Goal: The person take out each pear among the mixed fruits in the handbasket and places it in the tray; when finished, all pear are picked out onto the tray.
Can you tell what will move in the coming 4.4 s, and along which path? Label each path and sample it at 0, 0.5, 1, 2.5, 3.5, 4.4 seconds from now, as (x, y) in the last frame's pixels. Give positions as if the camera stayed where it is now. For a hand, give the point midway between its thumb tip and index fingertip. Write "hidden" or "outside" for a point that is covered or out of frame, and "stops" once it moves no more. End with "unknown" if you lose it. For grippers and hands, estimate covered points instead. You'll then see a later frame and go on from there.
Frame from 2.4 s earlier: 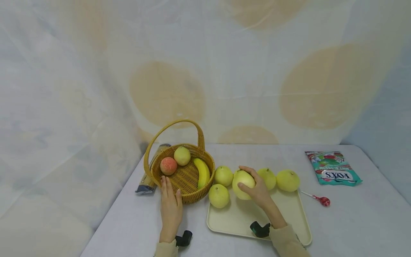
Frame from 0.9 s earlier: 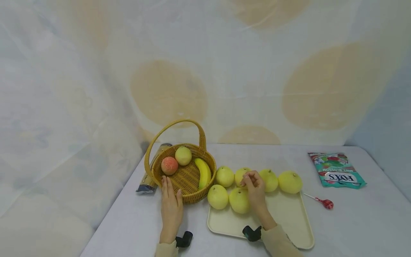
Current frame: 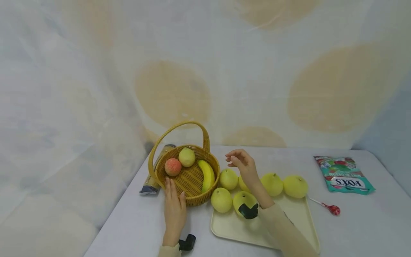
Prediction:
right hand: (231, 156) (220, 153) (205, 146) (195, 146) (193, 145) (189, 146)

